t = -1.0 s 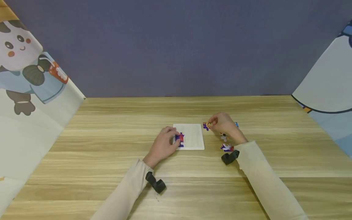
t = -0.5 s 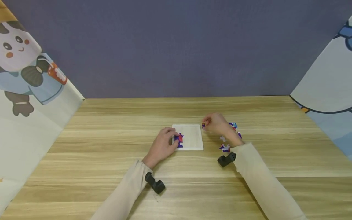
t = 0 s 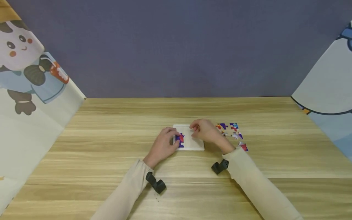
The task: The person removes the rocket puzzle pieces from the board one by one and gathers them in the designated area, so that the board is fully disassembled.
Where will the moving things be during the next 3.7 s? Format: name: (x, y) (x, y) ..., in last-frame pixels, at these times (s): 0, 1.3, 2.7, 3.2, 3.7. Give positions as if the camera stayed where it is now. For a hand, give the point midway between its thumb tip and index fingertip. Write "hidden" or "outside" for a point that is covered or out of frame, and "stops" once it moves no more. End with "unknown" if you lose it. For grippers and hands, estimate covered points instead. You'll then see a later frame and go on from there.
right hand: (193, 133) (183, 138) (183, 134) (186, 134) unknown

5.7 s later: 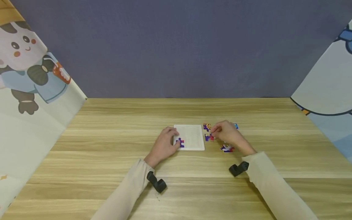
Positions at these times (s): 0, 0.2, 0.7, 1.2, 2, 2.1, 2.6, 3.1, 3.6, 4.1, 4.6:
purple corner puzzle piece: (181, 144) (181, 144) (181, 144) (181, 144) (181, 142) (181, 142) (181, 142) (181, 141) (188, 141) (203, 139) (212, 142)
right hand: (214, 134) (214, 134) (206, 135) (193, 135) (183, 140) (183, 140) (183, 139) (183, 138) (189, 138) (204, 135) (212, 137)

